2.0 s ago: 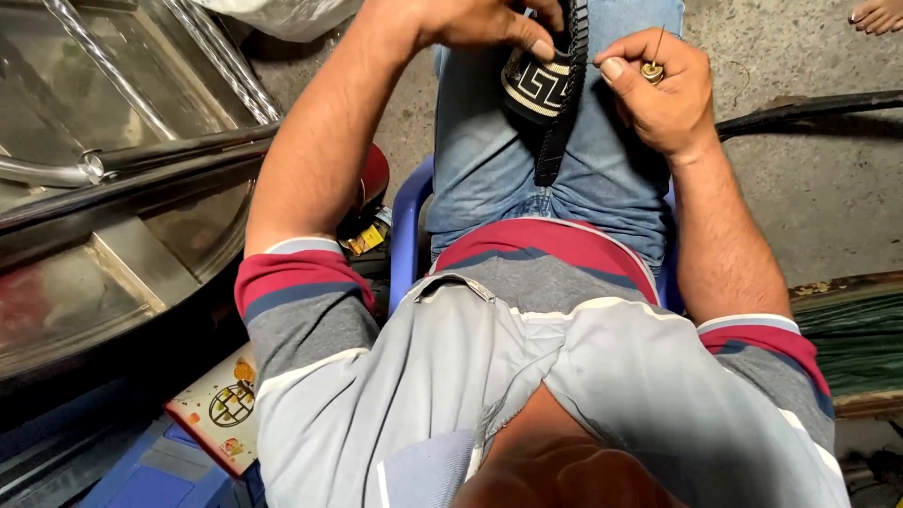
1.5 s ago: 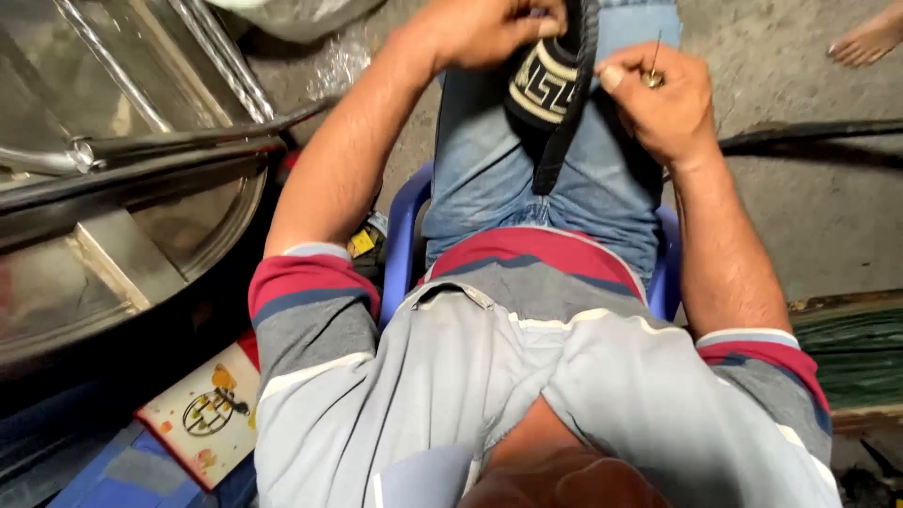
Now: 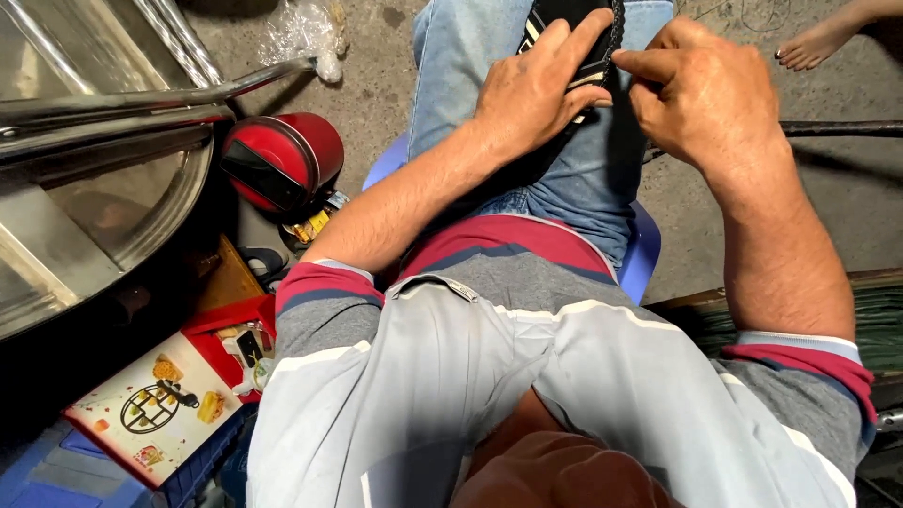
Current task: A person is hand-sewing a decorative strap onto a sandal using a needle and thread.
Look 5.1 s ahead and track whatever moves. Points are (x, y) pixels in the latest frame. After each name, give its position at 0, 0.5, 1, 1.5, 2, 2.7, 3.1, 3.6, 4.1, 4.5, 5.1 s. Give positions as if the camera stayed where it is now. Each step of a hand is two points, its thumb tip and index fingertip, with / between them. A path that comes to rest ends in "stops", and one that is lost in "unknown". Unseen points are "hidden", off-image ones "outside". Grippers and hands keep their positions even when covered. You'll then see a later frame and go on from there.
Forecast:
black sandal with patterned strap: (581, 68) (577, 72) (574, 65) (568, 74) (588, 78) (585, 84) (578, 90) (575, 91) (582, 90) (575, 84) (566, 81)
brass-handled sewing awl: hidden hidden hidden hidden hidden hidden hidden hidden (656, 67) (613, 74) (709, 42)
thin black thread: hidden hidden hidden hidden hidden hidden (617, 62) (627, 64) (611, 53) (594, 65) (619, 59)
left hand: (615, 97)/(602, 11) (614, 100)/(600, 10) (610, 96)/(596, 4) (522, 63)/(525, 52) (588, 58)/(600, 41) (574, 64)/(598, 40) (574, 61)/(601, 36) (576, 77)/(594, 45) (601, 64)/(600, 63) (570, 95)/(590, 71) (543, 82)/(532, 66)
right hand: (643, 80)/(621, 51) (644, 67)/(618, 59) (627, 60)/(616, 54) (620, 74)/(615, 47) (616, 70)/(615, 50) (614, 76)/(609, 47) (686, 102)/(651, 53) (683, 90)/(648, 38) (615, 65)/(627, 22) (599, 72)/(618, 63) (700, 28)/(705, 14)

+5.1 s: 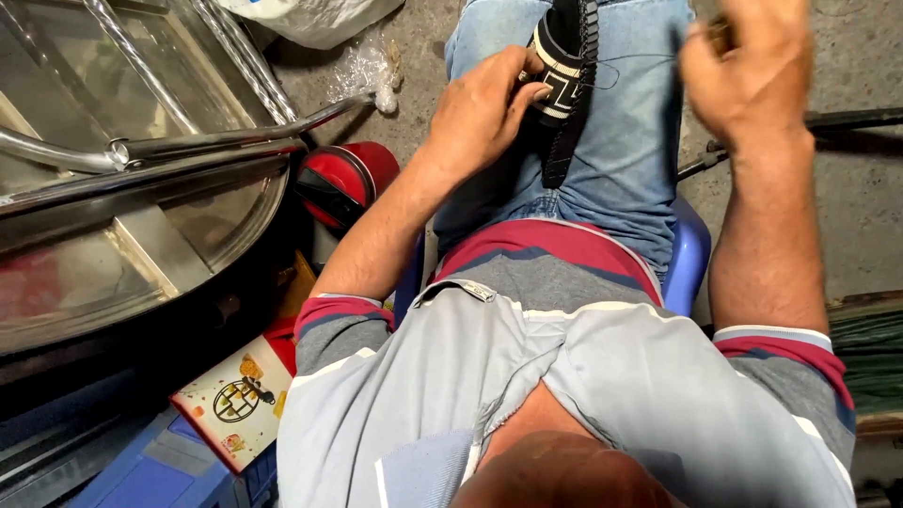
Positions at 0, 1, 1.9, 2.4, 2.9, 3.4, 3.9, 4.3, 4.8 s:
black sandal with patterned strap: (566, 85) (558, 86) (562, 100) (551, 83) (562, 78) (587, 65) (585, 55) (576, 62) (575, 80)
brass-handled sewing awl: (720, 31) (654, 68) (643, 54) hidden hidden hidden hidden hidden hidden
thin black thread: (628, 59) (594, 64) (573, 66) (498, 41) hidden hidden hidden hidden hidden
left hand: (543, 88)/(532, 75) (554, 60)/(568, 43) (583, 79)/(591, 70) (527, 51)/(521, 13) (570, 88)/(573, 54) (594, 75)/(597, 60) (592, 79)/(595, 61) (586, 79)/(591, 62) (541, 98)/(542, 98)
right hand: (708, 19)/(710, 5) (609, 66)/(605, 62) (589, 66)/(603, 74) (645, 61)/(617, 33) (647, 62)/(605, 39) (658, 57)/(630, 36) (667, 48)/(632, 42) (634, 45)/(618, 45) (635, 60)/(621, 43)

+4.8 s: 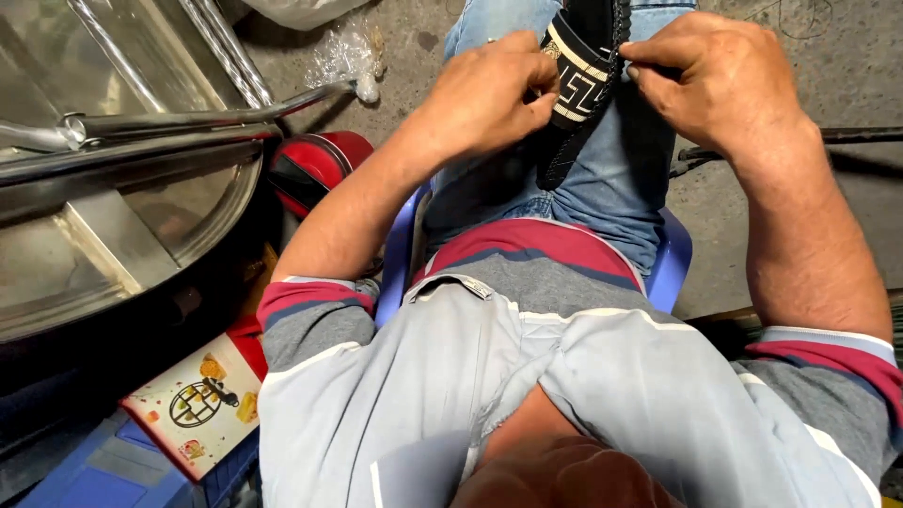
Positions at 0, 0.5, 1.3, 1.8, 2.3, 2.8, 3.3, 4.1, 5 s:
black sandal with patterned strap: (583, 82) (592, 84) (583, 91) (579, 95) (579, 87) (578, 87) (577, 87) (577, 92) (622, 46)
brass-handled sewing awl: hidden (624, 56) (706, 98) (684, 80) (730, 49) (673, 65) (700, 68) (652, 98) hidden
thin black thread: hidden (600, 45) (638, 67) (631, 65) (636, 59) (624, 65) (634, 57) (630, 18) hidden
left hand: (548, 98)/(548, 98) (582, 59)/(580, 32) (584, 52)/(595, 31) (579, 52)/(587, 41) (588, 87)/(589, 42) (594, 104)/(592, 37) (593, 105)/(591, 32) (598, 77)/(579, 73) (324, 175)/(294, 180)
right hand: (639, 66)/(627, 48) (629, 67)/(628, 49) (655, 114)/(674, 36) (635, 82)/(641, 57) (697, 27)/(694, 40) (632, 57)/(642, 73) (650, 54)/(658, 62) (678, 7)/(681, 23) (678, 7)/(695, 58)

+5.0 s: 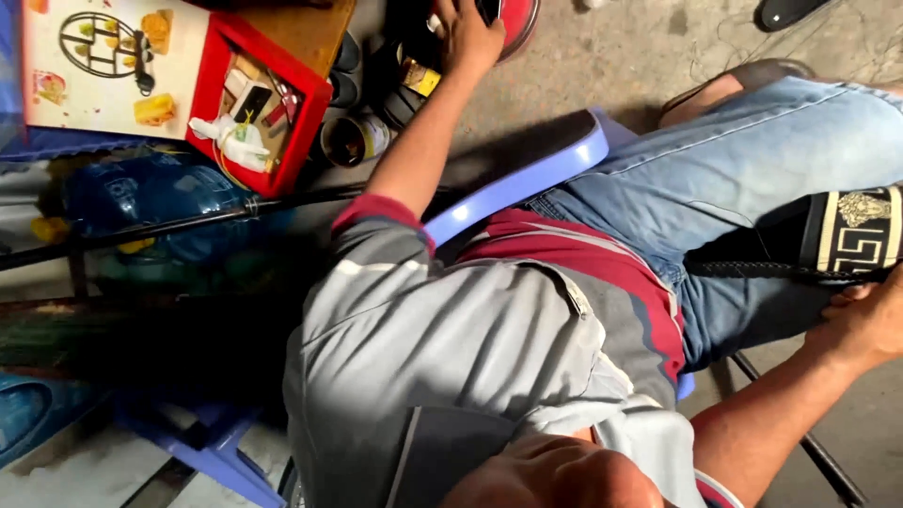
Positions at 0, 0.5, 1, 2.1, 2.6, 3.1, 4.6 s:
black sandal with patterned strap: (832, 237) (824, 256) (829, 247) (845, 229) (832, 218) (821, 245) (828, 252)
right hand: outside/(861, 300) (890, 284)/(850, 317) (895, 276)/(861, 314) (834, 252)/(879, 244) (794, 241)/(830, 225) outside/(873, 305) (701, 311)/(690, 299)

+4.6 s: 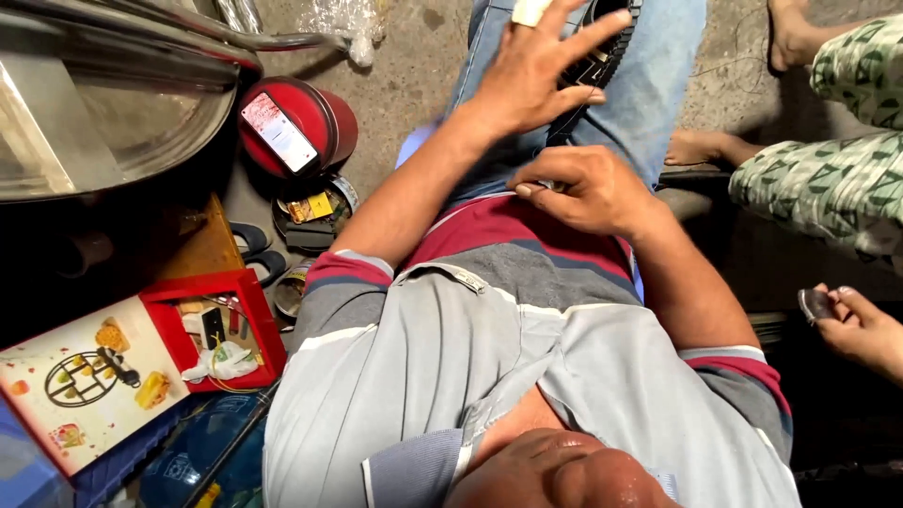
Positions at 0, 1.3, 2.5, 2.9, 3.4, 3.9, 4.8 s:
brass-handled sewing awl: (543, 183) (697, 97) (645, 89) (644, 89) (662, 46) (627, 38) hidden
thin black thread: hidden (500, 55) hidden (525, 44) hidden hidden hidden
left hand: (603, 99)/(621, 17) (445, 2)/outside (534, 42)/outside (549, 74)/outside (581, 61)/outside (581, 58)/outside (587, 63)/outside
right hand: (526, 190)/(514, 188) (699, 92)/(685, 71) (621, 83)/(627, 49) (620, 77)/(623, 48) (660, 55)/(644, 28) (639, 50)/(620, 25) (642, 55)/(616, 32)

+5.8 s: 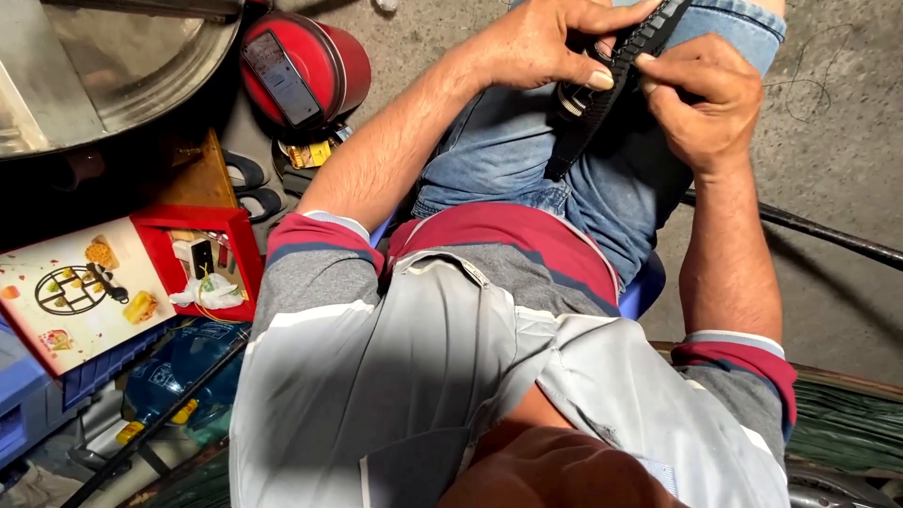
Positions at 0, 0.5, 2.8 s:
black sandal with patterned strap: (598, 85) (600, 81) (624, 84)
left hand: (606, 86)/(650, 8) (607, 86)/(659, 5) (383, 46)/(377, 47)
right hand: (651, 71)/(642, 62) (649, 66)/(646, 65) (670, 77)/(671, 73)

